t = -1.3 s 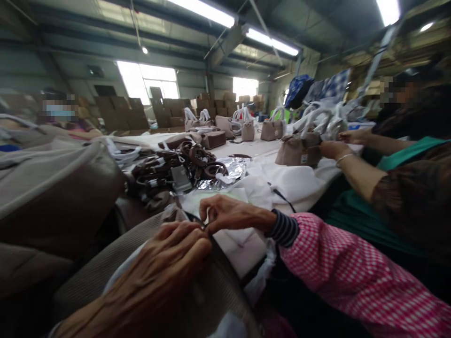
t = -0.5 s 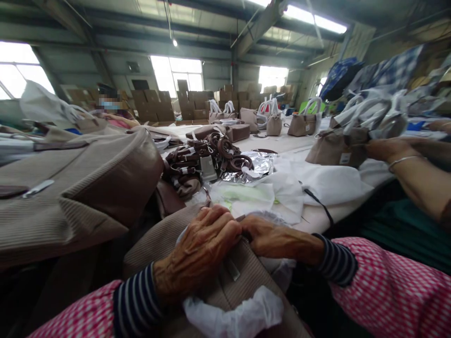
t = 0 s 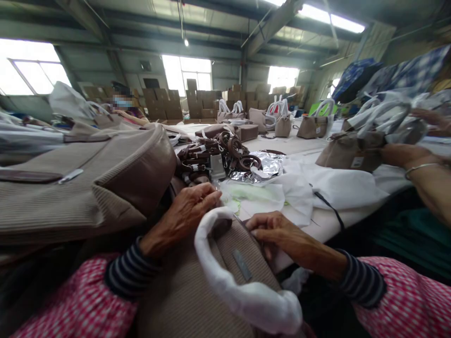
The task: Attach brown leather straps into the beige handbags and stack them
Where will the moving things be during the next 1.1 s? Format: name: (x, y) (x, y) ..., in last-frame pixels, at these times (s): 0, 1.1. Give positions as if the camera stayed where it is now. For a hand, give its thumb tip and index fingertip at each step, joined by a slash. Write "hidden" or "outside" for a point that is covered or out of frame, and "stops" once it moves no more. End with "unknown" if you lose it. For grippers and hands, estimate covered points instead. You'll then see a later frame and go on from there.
beige ribbed handbag with white-wrapped handles: (208, 291) (207, 269)
left hand: (224, 195)/(219, 208) (225, 185)/(217, 197)
right hand: (248, 237)/(248, 238) (227, 203)/(221, 190)

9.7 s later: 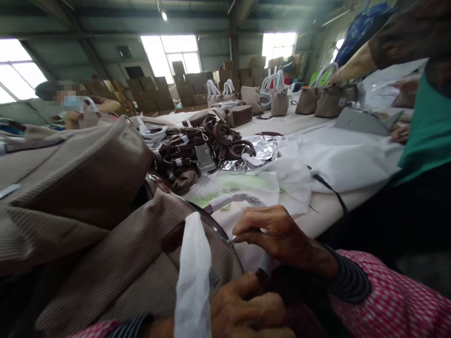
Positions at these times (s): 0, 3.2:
beige ribbed handbag with white-wrapped handles: (148, 272) (193, 243)
left hand: outside (199, 239)/(206, 246)
right hand: (234, 242)/(238, 243) (264, 223)/(267, 235)

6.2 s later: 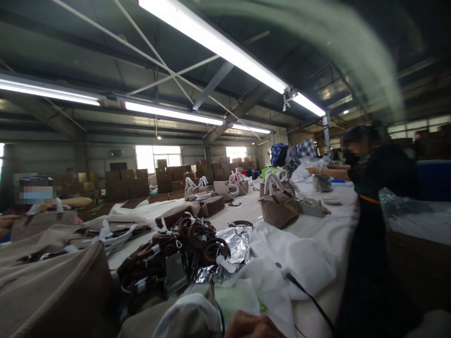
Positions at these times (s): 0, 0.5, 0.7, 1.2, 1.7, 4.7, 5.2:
beige ribbed handbag with brown base: (53, 291) (53, 291) (53, 291) (53, 291) (53, 291) (93, 238) outside

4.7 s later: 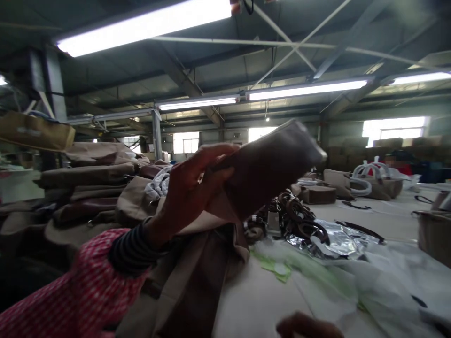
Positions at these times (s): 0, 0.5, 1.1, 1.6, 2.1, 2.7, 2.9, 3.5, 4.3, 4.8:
beige ribbed handbag with brown base: (243, 178) (267, 334) (244, 320) (250, 333) (247, 335) (286, 191) (253, 286) (251, 333) (240, 326) (234, 319)
left hand: (229, 168)/(231, 155) (211, 265)/(221, 276) (229, 242)/(230, 253) (242, 272)/(245, 258) (226, 257)/(227, 232) (229, 216)/(228, 195) unknown

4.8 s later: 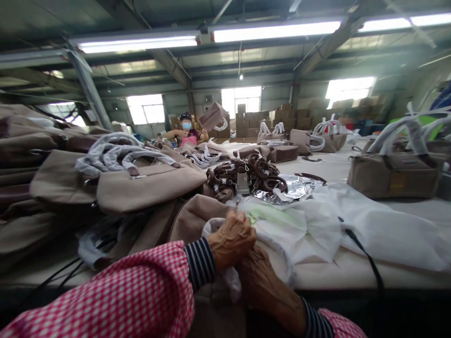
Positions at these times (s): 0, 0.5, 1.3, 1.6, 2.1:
beige ribbed handbag with brown base: (204, 268) (206, 267) (205, 250) (204, 255) (202, 269)
left hand: (246, 231)/(248, 230) (240, 210)/(238, 205) (228, 195)/(223, 202) stops
right hand: (235, 273)/(223, 249) (231, 264)/(221, 247) (232, 207)/(231, 206) (236, 209)/(230, 202) (244, 209)/(245, 218)

